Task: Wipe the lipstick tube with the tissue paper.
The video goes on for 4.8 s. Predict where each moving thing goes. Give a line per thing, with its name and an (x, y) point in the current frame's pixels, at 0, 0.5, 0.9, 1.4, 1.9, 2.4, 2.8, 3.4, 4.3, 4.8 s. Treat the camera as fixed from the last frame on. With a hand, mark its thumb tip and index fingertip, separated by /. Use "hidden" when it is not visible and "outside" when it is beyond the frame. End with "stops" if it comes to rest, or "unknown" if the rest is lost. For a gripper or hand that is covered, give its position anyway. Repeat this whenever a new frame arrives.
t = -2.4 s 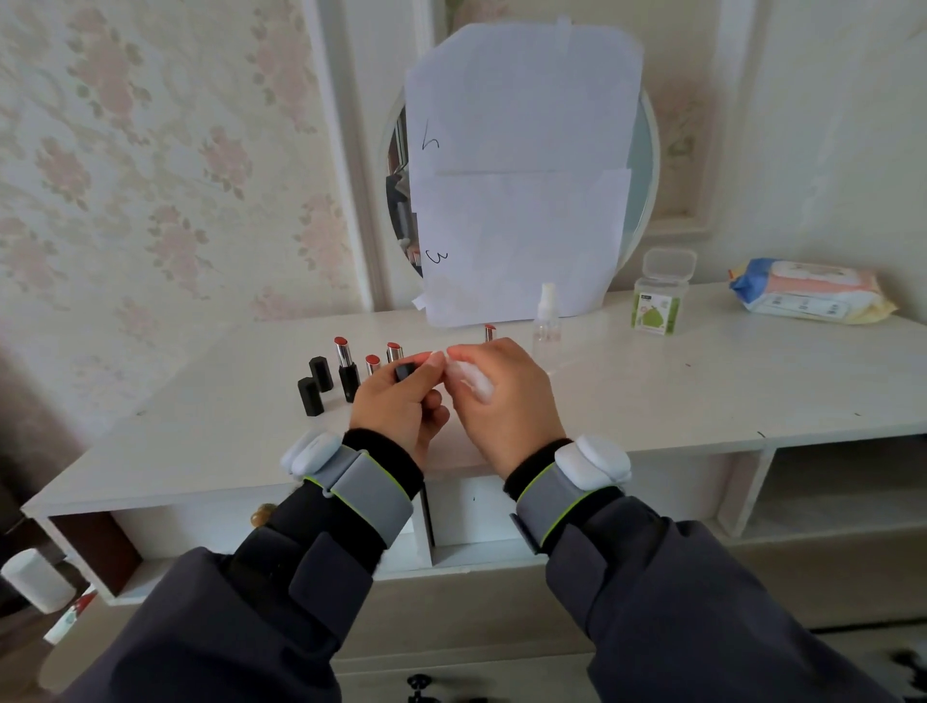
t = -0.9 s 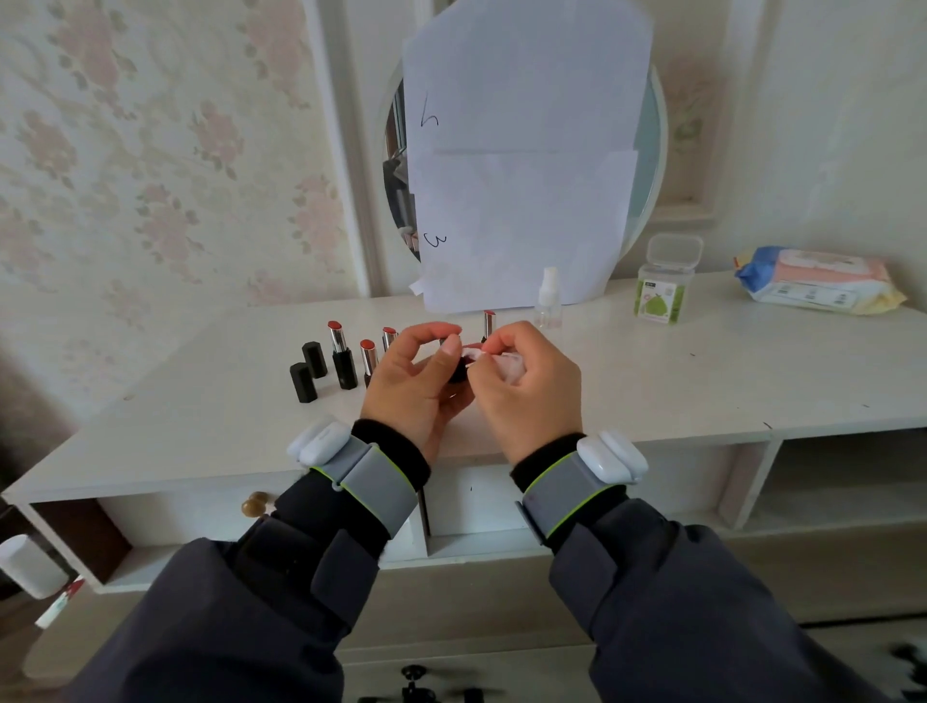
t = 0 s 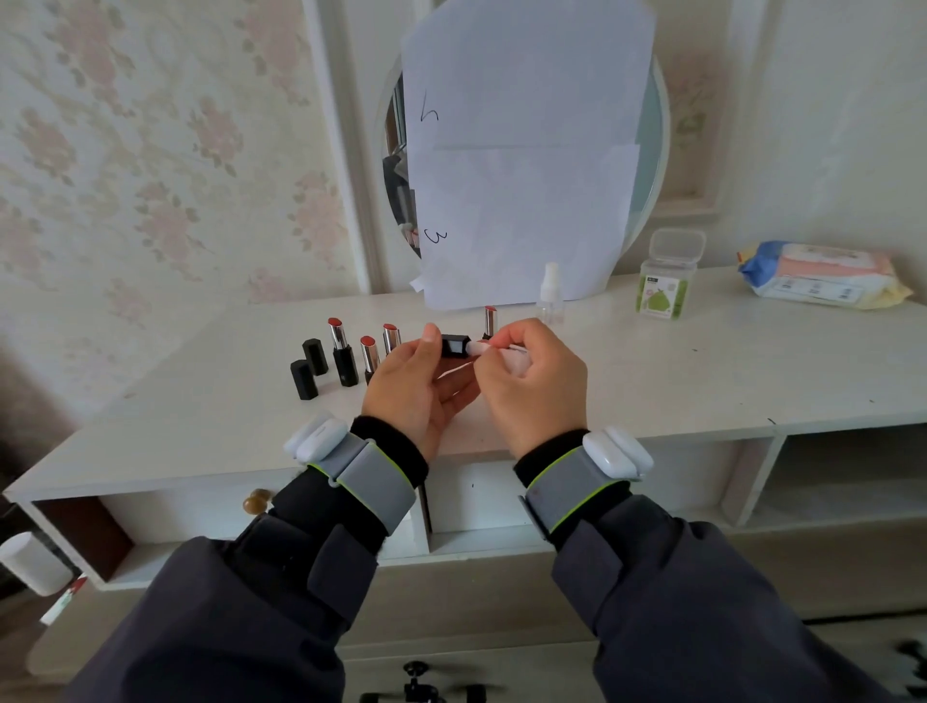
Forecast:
left hand: (436, 326)/(464, 340) (436, 326)/(449, 334) (445, 339)/(451, 324) (435, 335)/(444, 324) (434, 335)/(442, 328) (437, 339)/(447, 323) (442, 328)/(451, 311) (453, 348)/(460, 319) (446, 337)/(458, 336) (452, 326)/(465, 320)
right hand: (488, 348)/(489, 351) (475, 347)/(468, 335) (476, 341)/(473, 324) (472, 341)/(468, 338) (477, 344)/(470, 341) (472, 341)/(482, 337) (478, 340)/(475, 336) (494, 344)/(497, 339) (481, 349)/(484, 339) (488, 350)/(491, 346)

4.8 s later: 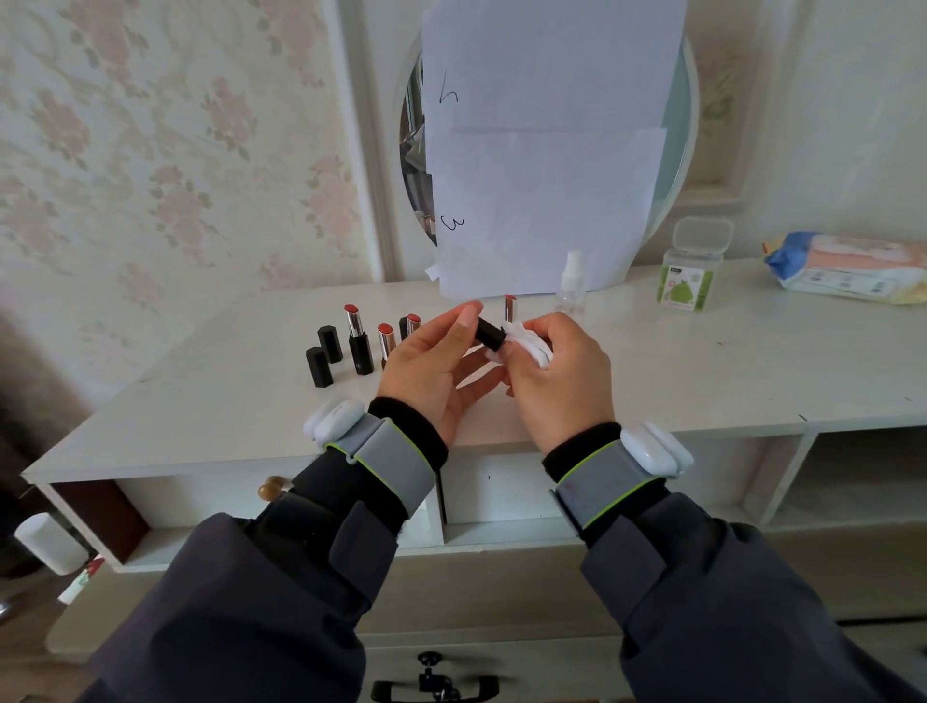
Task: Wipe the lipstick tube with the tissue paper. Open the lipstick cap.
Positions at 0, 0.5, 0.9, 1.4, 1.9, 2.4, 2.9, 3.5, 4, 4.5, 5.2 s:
white tissue paper: (527, 342) (531, 340) (531, 341) (530, 338) (532, 335) (532, 331) (515, 336) (504, 356) (433, 362) (419, 421) (417, 425)
black lipstick cap: (488, 333) (484, 333) (485, 334) (486, 334) (485, 328) (476, 324) (448, 286) (348, 288) (354, 309) (378, 325) (384, 339)
red lipstick in black and silver tube: (387, 348) (387, 348) (387, 348) (387, 348) (387, 348) (387, 348) (387, 348) (387, 348) (384, 362) (384, 364) (382, 373)
left hand: (473, 314)/(486, 308) (479, 329)/(487, 306) (478, 333)/(486, 303) (478, 328)/(486, 311) (479, 330)/(484, 299) (472, 327)/(471, 299) (441, 287)/(444, 265) (346, 285)/(342, 247) (349, 308)/(349, 277) (382, 330)/(384, 294) (393, 352)/(394, 311)
right hand: (509, 340)/(512, 336) (509, 340)/(514, 340) (511, 342)/(515, 339) (513, 336)/(517, 335) (516, 334)/(518, 338) (516, 330)/(517, 340) (532, 335)/(528, 334) (476, 358)/(464, 349) (379, 356)/(399, 347) (385, 363)/(394, 363) (384, 366)/(396, 388)

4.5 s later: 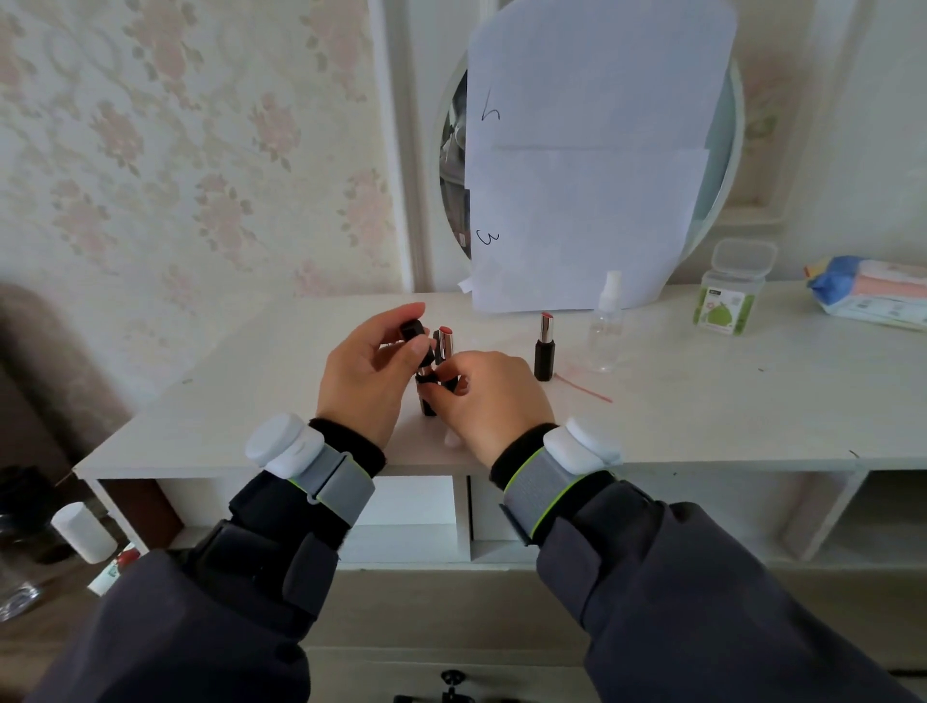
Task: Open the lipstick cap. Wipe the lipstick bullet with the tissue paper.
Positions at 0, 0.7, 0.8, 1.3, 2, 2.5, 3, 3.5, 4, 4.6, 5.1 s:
white tissue paper: (452, 436) (451, 440) (449, 441) (446, 446) (448, 428) (454, 427) (462, 407) (462, 412) (469, 407) (467, 407) (481, 351)
black lipstick cap: (417, 339) (422, 354) (422, 354) (426, 359) (428, 341) (415, 351) (417, 343) (420, 344) hidden hidden hidden
red lipstick in black and silver tube: (445, 352) (445, 352) (445, 352) (445, 352) (445, 352) (445, 352) (446, 360) (450, 359) (448, 336) (438, 343) (417, 354)
left hand: (420, 344)/(425, 310) (430, 366)/(433, 326) (433, 367)/(434, 326) (431, 378)/(433, 346) (426, 370)/(432, 340) (420, 369)/(424, 350) (423, 375)/(420, 345) (420, 378)/(405, 339) (437, 361)/(444, 333) (437, 370)/(446, 338) (452, 352)/(439, 348)
right hand: (421, 377)/(429, 376) (421, 380)/(431, 402) (417, 384)/(433, 405) (425, 391)/(448, 415) (423, 371)/(437, 400) (439, 373)/(438, 372) (436, 368)/(466, 347) (444, 365)/(452, 369) (443, 345)/(446, 351) (448, 346)/(435, 357) (477, 355)/(480, 321)

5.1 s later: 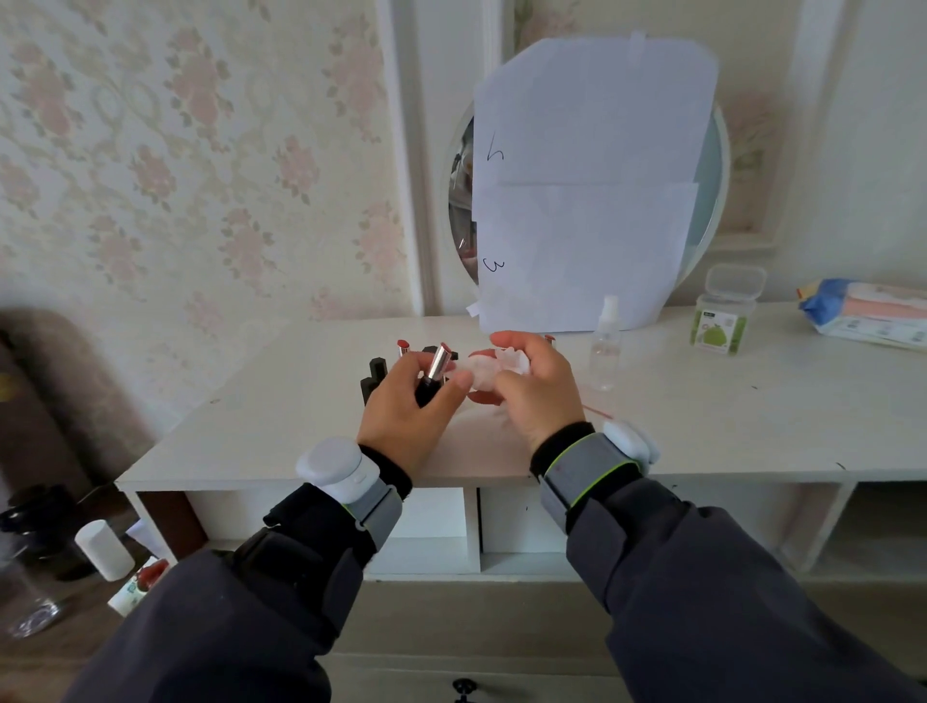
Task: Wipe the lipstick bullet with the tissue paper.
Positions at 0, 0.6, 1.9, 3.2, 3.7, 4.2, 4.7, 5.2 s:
white tissue paper: (490, 371) (487, 386) (486, 355) (494, 356) (481, 396) (461, 391) (473, 389) (470, 389)
red lipstick in black and silver tube: (433, 374) (425, 373) (416, 356) (420, 350) (452, 366) (468, 355) (481, 348) (473, 353)
left hand: (463, 373)/(451, 369) (455, 374)/(451, 378) (452, 352)/(436, 369) (427, 347)/(429, 364) (467, 384)/(463, 365) (474, 384)/(464, 376) (478, 380)/(490, 373) (468, 383)/(467, 360)
right hand: (485, 375)/(488, 344) (495, 353)/(479, 353) (522, 326)/(509, 317) (521, 337)/(532, 359) (496, 339)/(463, 364) (462, 360)/(459, 386) (477, 349)/(466, 362) (473, 357)/(464, 377)

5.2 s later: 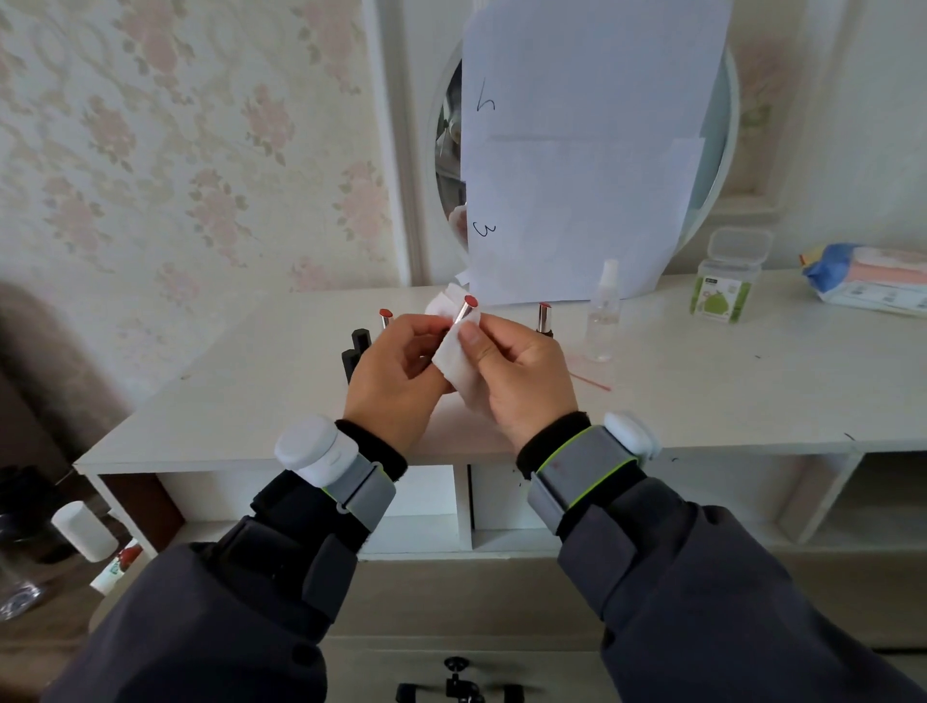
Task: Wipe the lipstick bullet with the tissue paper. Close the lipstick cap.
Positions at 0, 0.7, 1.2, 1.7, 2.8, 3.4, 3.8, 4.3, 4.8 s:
white tissue paper: (459, 359) (463, 368) (453, 367) (450, 376) (453, 369) (463, 364) (462, 380) (453, 400) (454, 407)
red lipstick in black and silver tube: (462, 320) (467, 314) (451, 317) (457, 321) (458, 321) (424, 332) (446, 321) (438, 324) (435, 331)
left hand: (457, 354)/(455, 328) (465, 356)/(462, 333) (459, 361)/(456, 335) (461, 356)/(436, 368) (459, 361)/(455, 335) (420, 314)/(422, 318) (432, 311)/(450, 309) (418, 317)/(441, 315) (424, 315)/(432, 318)
right hand: (463, 325)/(453, 347) (465, 314)/(452, 321) (459, 321)/(452, 363) (455, 325)/(444, 341) (464, 322)/(452, 325) (458, 348)/(458, 351) (427, 346)/(447, 357) (428, 353)/(444, 366) (425, 351)/(432, 358)

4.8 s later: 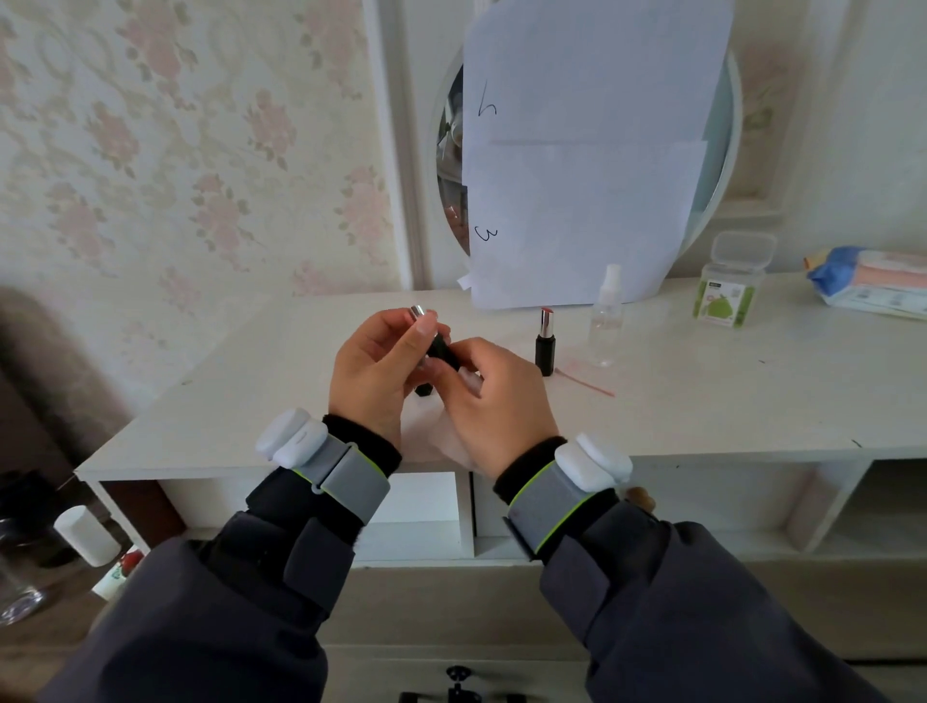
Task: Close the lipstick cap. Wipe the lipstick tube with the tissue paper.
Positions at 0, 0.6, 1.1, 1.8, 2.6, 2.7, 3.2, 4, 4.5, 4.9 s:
white tissue paper: (456, 413) (464, 382) (477, 409) (476, 407) (474, 412) (473, 412) (478, 412) (487, 403) (491, 375) (502, 385)
red lipstick in black and silver tube: (436, 341) (440, 352) (426, 381) (432, 377) (432, 377) (432, 377) (432, 377) (432, 377) hidden hidden
black lipstick cap: hidden hidden hidden hidden (350, 361) (355, 361) (372, 355) (425, 392) (433, 358) (440, 368)
left hand: (426, 320)/(433, 324) (443, 335)/(441, 331) (440, 357)/(438, 339) (349, 341)/(340, 315) (365, 355)/(366, 350) (365, 349)/(376, 352) (373, 341)/(369, 322) (487, 379)/(472, 383) (476, 336)/(475, 348) (444, 350)/(466, 333)
right hand: (426, 357)/(433, 364) (427, 368)/(441, 376) (475, 336)/(478, 339) (483, 330)/(484, 343) (472, 336)/(476, 364) (477, 336)/(487, 382) (511, 321)/(485, 353) (539, 306)/(497, 336) (508, 336)/(512, 339) (538, 339)/(514, 316)

